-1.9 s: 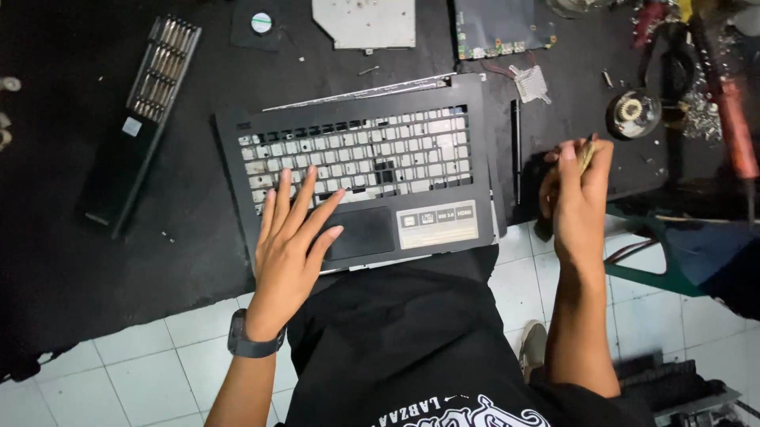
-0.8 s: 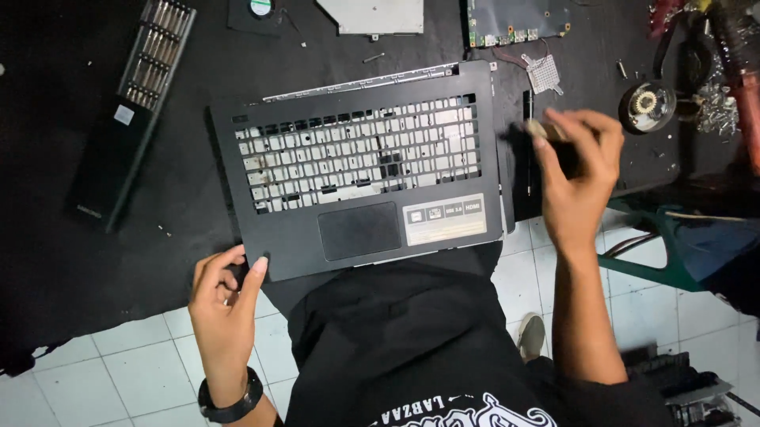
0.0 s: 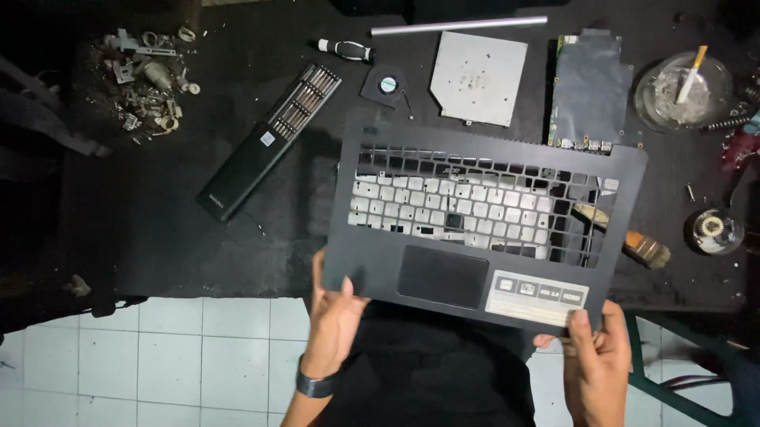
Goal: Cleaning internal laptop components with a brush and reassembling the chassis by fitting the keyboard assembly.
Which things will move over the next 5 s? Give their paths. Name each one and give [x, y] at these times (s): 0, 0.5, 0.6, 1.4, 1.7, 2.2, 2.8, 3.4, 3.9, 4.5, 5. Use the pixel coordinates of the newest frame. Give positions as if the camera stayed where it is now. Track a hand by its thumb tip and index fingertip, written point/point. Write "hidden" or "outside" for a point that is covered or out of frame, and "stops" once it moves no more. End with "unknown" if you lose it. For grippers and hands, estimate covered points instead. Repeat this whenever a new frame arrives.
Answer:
dark gray laptop palmrest cover with touchpad: [477, 228] [446, 228] [448, 223] [458, 219] [456, 221] [465, 221] [480, 220] [470, 221] [456, 221] stops
left hand: [348, 281]/[334, 246] [385, 278]/[394, 244] [421, 299]/[397, 307] [438, 272]/[414, 236] [411, 263]/[390, 230] [384, 259]/[390, 229] [393, 270]/[402, 239] [457, 297]/[420, 231] [452, 281]/[427, 238] [429, 271]/[421, 239] [394, 261]/[393, 228]
right hand: [580, 314]/[579, 303] [551, 312]/[549, 300] [552, 312]/[554, 299] [540, 323]/[553, 320] [542, 320]/[544, 307] [546, 324]/[553, 314] [575, 316]/[586, 310] [566, 315]/[568, 303] [544, 321]/[546, 307] [542, 320]/[544, 303] [552, 316]/[562, 304]

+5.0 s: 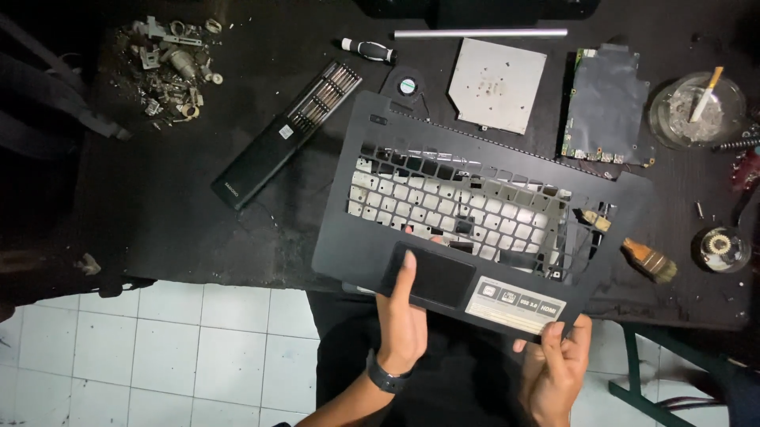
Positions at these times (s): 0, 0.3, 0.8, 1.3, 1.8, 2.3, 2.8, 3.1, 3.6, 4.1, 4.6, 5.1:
dark gray laptop palmrest cover with touchpad: [473, 222] [475, 221] [485, 217] [485, 216] [473, 218] [467, 221] [472, 222] [474, 220] [476, 221] [476, 219] [477, 216] [486, 212]
left hand: [408, 258]/[407, 227] [413, 256]/[410, 226] [415, 260]/[426, 227] [450, 282]/[433, 234] [465, 291]/[437, 235] [460, 282]/[436, 241] [439, 272]/[439, 238] [435, 266]/[444, 236] [427, 259]/[429, 230] [400, 254]/[427, 227] [386, 256]/[426, 225] [405, 261]/[437, 227]
right hand: [558, 326]/[569, 314] [556, 326]/[559, 315] [565, 326]/[578, 319] [569, 324]/[581, 318] [557, 323]/[563, 310] [548, 327]/[553, 312] [552, 327]/[559, 315] [555, 326]/[557, 315] [554, 326]/[557, 315] [554, 325]/[563, 316] [557, 324]/[561, 311] [570, 323]/[580, 315]

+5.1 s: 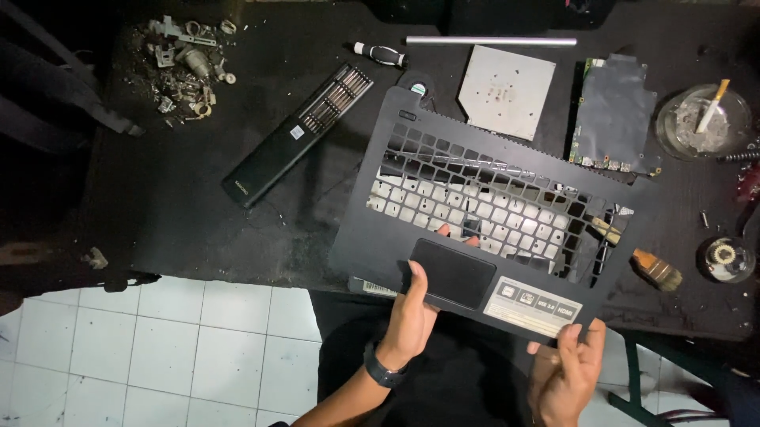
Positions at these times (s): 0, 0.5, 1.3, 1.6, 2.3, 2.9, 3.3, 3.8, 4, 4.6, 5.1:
dark gray laptop palmrest cover with touchpad: [493, 215] [491, 215] [484, 218] [484, 216] [477, 222] [477, 223] [475, 224] [475, 225] [475, 225] [476, 224] [482, 219]
left hand: [413, 261]/[444, 227] [456, 280]/[444, 227] [471, 290]/[440, 228] [470, 287]/[445, 234] [442, 263]/[438, 235] [418, 252]/[439, 233] [415, 255]/[437, 234] [413, 257]/[437, 237] [412, 258]/[438, 236] [402, 258]/[437, 235] [448, 271]/[443, 234]
right hand: [574, 327]/[583, 319] [573, 328]/[583, 318] [567, 327]/[578, 318] [564, 325]/[566, 312] [556, 327]/[561, 319] [555, 329]/[564, 320] [556, 328]/[562, 317] [556, 327]/[566, 318] [557, 327]/[559, 313] [556, 328]/[563, 317] [564, 327]/[568, 313]

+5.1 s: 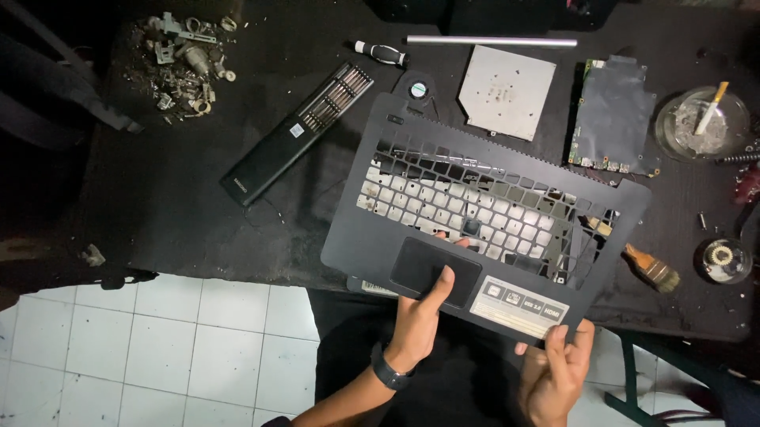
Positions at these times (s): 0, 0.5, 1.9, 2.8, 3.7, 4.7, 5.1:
dark gray laptop palmrest cover with touchpad: [481, 218] [489, 212] [229, 203] [170, 201] [252, 256] [457, 254] [466, 260]
silver metal keyboard backing plate: [464, 222] [464, 222] [464, 222] [483, 257] [620, 217] [549, 243] [481, 262]
left hand: [447, 271]/[442, 234] [460, 281]/[456, 234] [138, 313]/[183, 233] [243, 344]/[193, 265] [296, 331]/[245, 244] [439, 336]/[446, 305] [356, 265]/[350, 221]
right hand: [562, 327]/[566, 314] [569, 325]/[575, 317] [565, 327]/[550, 318] [540, 338]/[574, 336] [645, 362]/[649, 352] [626, 352]/[630, 356] [569, 337]/[576, 342]

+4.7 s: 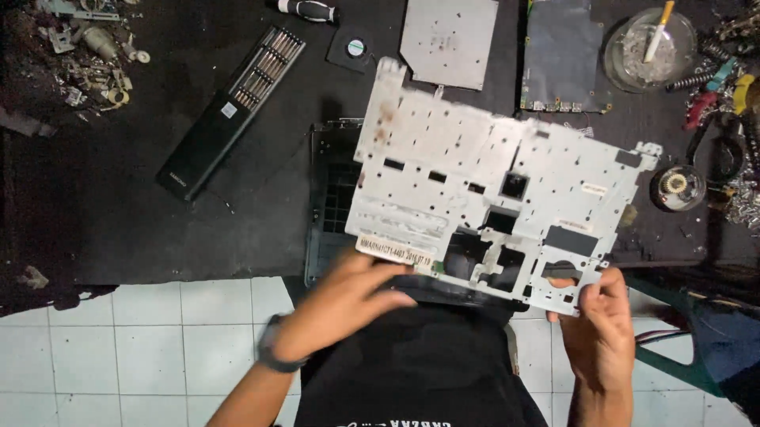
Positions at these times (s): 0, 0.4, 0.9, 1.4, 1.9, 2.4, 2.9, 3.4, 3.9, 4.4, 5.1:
dark gray laptop palmrest cover with touchpad: [416, 219] [426, 224] [426, 224] [420, 222] [426, 227] [389, 248] [429, 266] [420, 239] [422, 222] stops
silver metal keyboard backing plate: [496, 196] [436, 225] [429, 223] [423, 221] [425, 225] [392, 250] [431, 268] [422, 238] [423, 220] stops
left hand: [406, 305]/[412, 273] [311, 246]/[301, 201] [336, 243]/[314, 196] [337, 251]/[318, 204] [330, 248]/[306, 200] [280, 239]/[274, 215] [310, 233]/[289, 206] [322, 200]/[299, 170] [328, 191]/[303, 165] [354, 222]/[327, 168] [306, 130]/[299, 135]
right hand: [589, 291]/[593, 295] [535, 285]/[543, 288] [539, 279]/[530, 290] [522, 284]/[533, 302] [530, 300]/[539, 298] [515, 312]/[525, 267] [552, 238]/[558, 263] [530, 192]/[557, 166] [525, 168]/[545, 146] [502, 197]/[519, 162] [474, 213]/[463, 173]

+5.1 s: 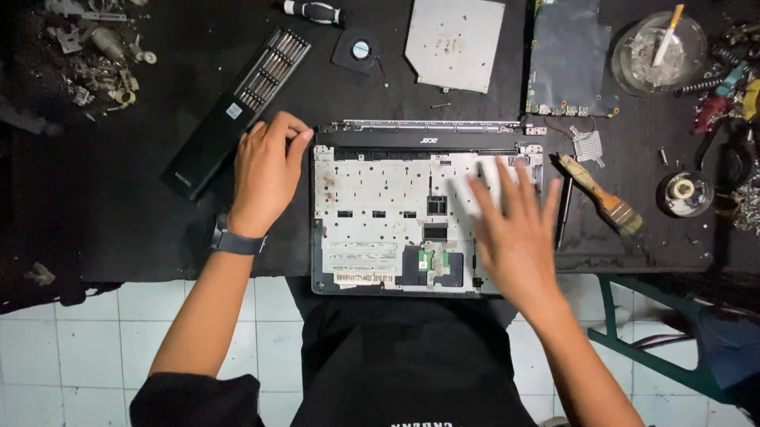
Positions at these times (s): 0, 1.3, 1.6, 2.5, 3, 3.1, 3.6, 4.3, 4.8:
silver metal keyboard backing plate: [426, 219] [428, 209] [425, 211] [425, 207] [427, 208] [428, 208] [432, 209] stops
left hand: [310, 133]/[303, 138] [339, 189]/[322, 147] [337, 193]/[320, 149] [339, 190]/[322, 144] [341, 190]/[327, 144] [344, 189]/[329, 142] [345, 186]/[327, 138] [337, 191]/[321, 145] [341, 190]/[324, 144]
right hand: [477, 217]/[467, 178] [441, 222]/[440, 182] [507, 183]/[537, 148] [513, 172]/[531, 142] [513, 174]/[532, 144] [516, 174]/[535, 144] [517, 171]/[534, 141] [345, 170]/[335, 139] [349, 167]/[336, 143]

